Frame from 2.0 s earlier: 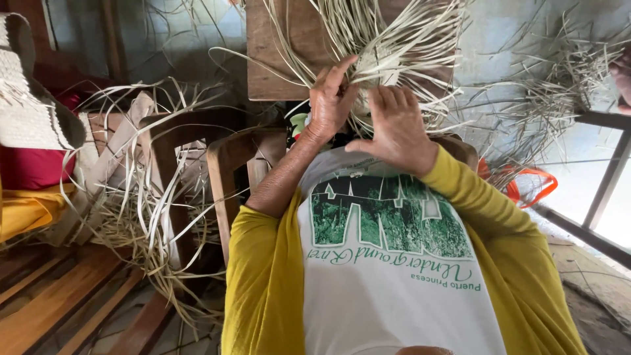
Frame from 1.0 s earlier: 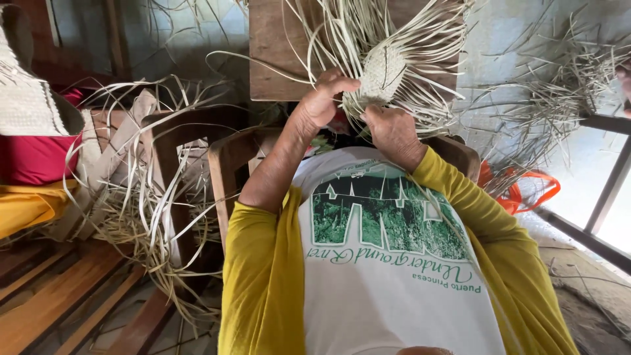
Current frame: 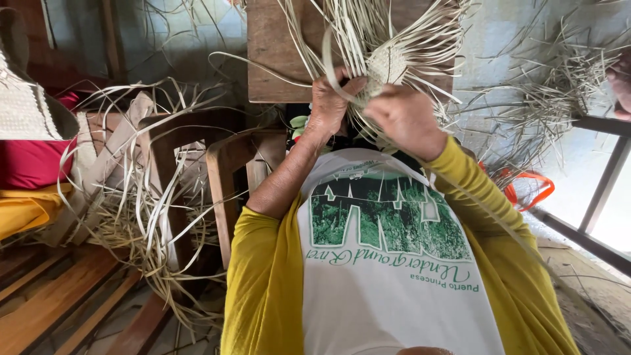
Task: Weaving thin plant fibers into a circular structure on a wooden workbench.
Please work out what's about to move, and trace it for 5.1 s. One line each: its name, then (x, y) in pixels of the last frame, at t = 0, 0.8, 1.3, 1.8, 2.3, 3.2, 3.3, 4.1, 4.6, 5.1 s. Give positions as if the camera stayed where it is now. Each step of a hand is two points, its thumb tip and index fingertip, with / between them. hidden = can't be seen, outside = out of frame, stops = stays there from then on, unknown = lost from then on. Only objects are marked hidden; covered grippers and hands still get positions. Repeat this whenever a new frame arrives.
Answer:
round woven fiber basket with long loose ends: (381, 71) (377, 82) (377, 83) (382, 81) (385, 73) (375, 76) (375, 77) (367, 91) stops
left hand: (364, 79)/(361, 82) (366, 80)/(365, 81) (365, 72)/(345, 92) (362, 74)/(354, 85) (348, 89)/(342, 85) (342, 86)/(341, 89) (342, 85)/(341, 91) (346, 86)/(348, 94) (346, 86)/(347, 87) (348, 85)/(353, 89)
right hand: (366, 104)/(373, 108) (362, 60)/(363, 64) (374, 60)/(372, 71) (326, 141)/(307, 130) (368, 95)/(377, 111) (359, 101)/(357, 108) (359, 100)/(363, 111) (358, 86)/(362, 75) (346, 78)/(352, 81) (352, 96)/(356, 94)

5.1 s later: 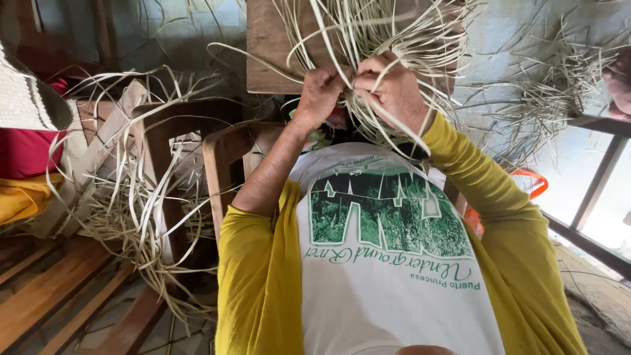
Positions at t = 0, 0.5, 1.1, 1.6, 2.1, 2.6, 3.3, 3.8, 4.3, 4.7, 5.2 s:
round woven fiber basket with long loose ends: (371, 84) (369, 87) (370, 87) (374, 80) (369, 86) (370, 88) (373, 77) (374, 60) (368, 66) (369, 73) (376, 70)
left hand: (351, 77)/(356, 81) (354, 79)/(351, 90) (356, 86)/(355, 89) (349, 81)/(358, 83) (361, 83)/(364, 85) (365, 86)/(362, 87) (354, 77)/(355, 86) (344, 72)/(339, 89) (342, 70)/(339, 85) (342, 72)/(344, 82) (345, 69)/(348, 63)
right hand: (354, 88)/(358, 87) (353, 62)/(353, 61) (359, 65)/(361, 70) (360, 84)/(364, 90) (360, 64)/(359, 67) (356, 69)/(360, 77) (351, 109)/(360, 112) (338, 90)/(350, 76) (509, 38)/(603, 4) (622, 85)/(601, 89) (371, 105)/(375, 117)

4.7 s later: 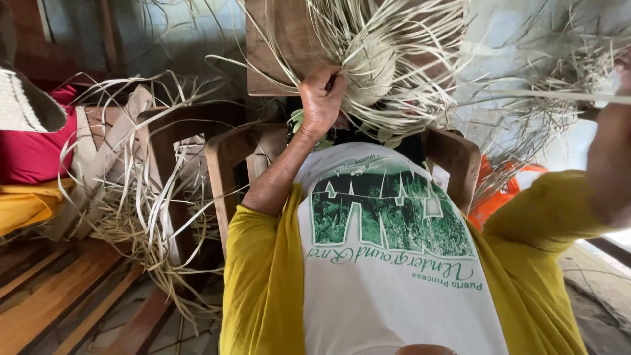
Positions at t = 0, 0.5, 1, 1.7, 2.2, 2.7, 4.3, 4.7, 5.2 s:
round woven fiber basket with long loose ends: (369, 71) (376, 67) (380, 73) (361, 91) (351, 97) (359, 55) (347, 56) stops
left hand: (342, 71)/(344, 81) (345, 68)/(348, 62) outside/(250, 12) (332, 50)/(310, 56) unknown
right hand: (630, 76)/(608, 81) (372, 103)/(377, 115) (384, 119)/(385, 117) (345, 138)/(351, 138) (336, 145)/(341, 136) (324, 111)/(345, 96) unknown

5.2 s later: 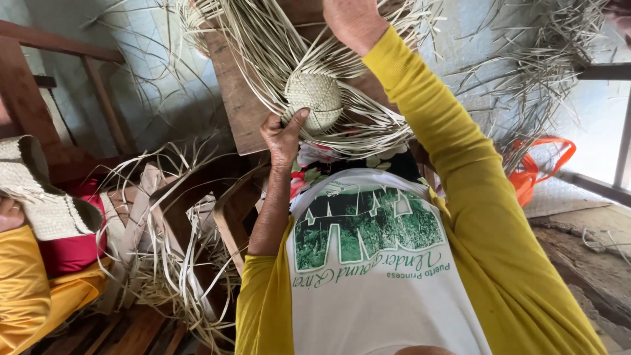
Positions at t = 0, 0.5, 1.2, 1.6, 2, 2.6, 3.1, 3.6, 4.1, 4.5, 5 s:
round woven fiber basket with long loose ends: (314, 101) (327, 89) stops
single long pale fiber strip: hidden hidden (285, 146) (331, 154) (341, 159) (358, 138) (344, 147) (319, 161) (325, 132) (321, 125) (312, 118)
left hand: (304, 114)/(295, 114) (292, 142)/(284, 120) (165, 120)/(188, 116) (211, 78)/(204, 107) (209, 75)/(221, 93) (340, 137)/(346, 143) (332, 139)/(334, 148) (256, 111)/(264, 114) (324, 139)/(320, 130) (316, 130)/(315, 132) (212, 157)/(204, 159)

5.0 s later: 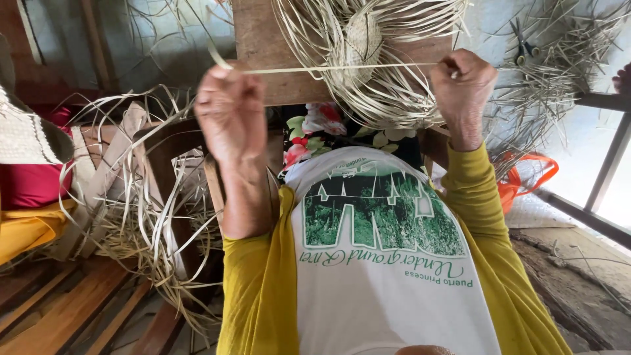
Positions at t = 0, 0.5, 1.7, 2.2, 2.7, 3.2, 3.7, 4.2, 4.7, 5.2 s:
round woven fiber basket with long loose ends: (356, 49) (356, 49) (356, 49) (356, 49) (357, 44) (357, 50) (346, 63) (342, 67) stops
single long pale fiber strip: (340, 68) (330, 83) (348, 60) (334, 46) (329, 40) (324, 49) hidden hidden hidden hidden
left hand: (233, 78)/(224, 78) (330, 96)/(338, 92) (350, 69)/(350, 58) (327, 50)/(326, 64) (328, 38)/(322, 43) (317, 49)/(316, 61) (312, 62)/(312, 70) (315, 59)/(315, 65) (317, 63)/(317, 70) (324, 61)/(321, 70)
right hand: (447, 62)/(442, 74) (349, 103)/(344, 97) (359, 60)/(364, 68) (404, 22)/(403, 46) (358, 79)/(355, 60) (338, 101)/(335, 73) (328, 71)/(329, 46) (316, 44)/(324, 55) (313, 57)/(318, 64) (311, 51)/(317, 55)

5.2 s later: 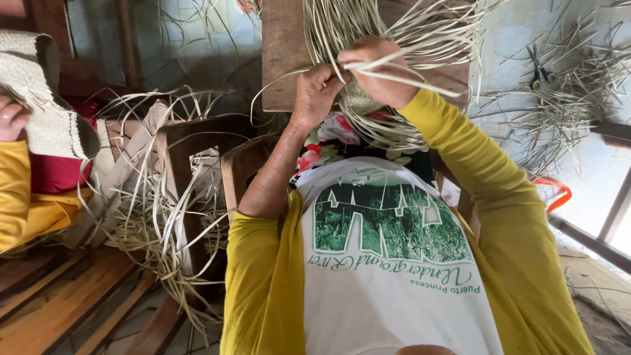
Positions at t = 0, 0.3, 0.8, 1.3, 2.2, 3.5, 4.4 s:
round woven fiber basket with long loose ends: (361, 85) (366, 87) (365, 90) (368, 94) (370, 95) (369, 84) (375, 89)
left hand: (347, 75)/(344, 83) (346, 78)/(344, 87) (344, 80)/(338, 86) (355, 81)/(348, 91) (356, 82)/(354, 85) (354, 71)/(344, 83) (247, 33)/(242, 39)
right hand: (336, 65)/(341, 69) (348, 63)/(344, 57) (366, 81)/(357, 78) (359, 68)/(360, 72) (351, 70)/(362, 69) unknown

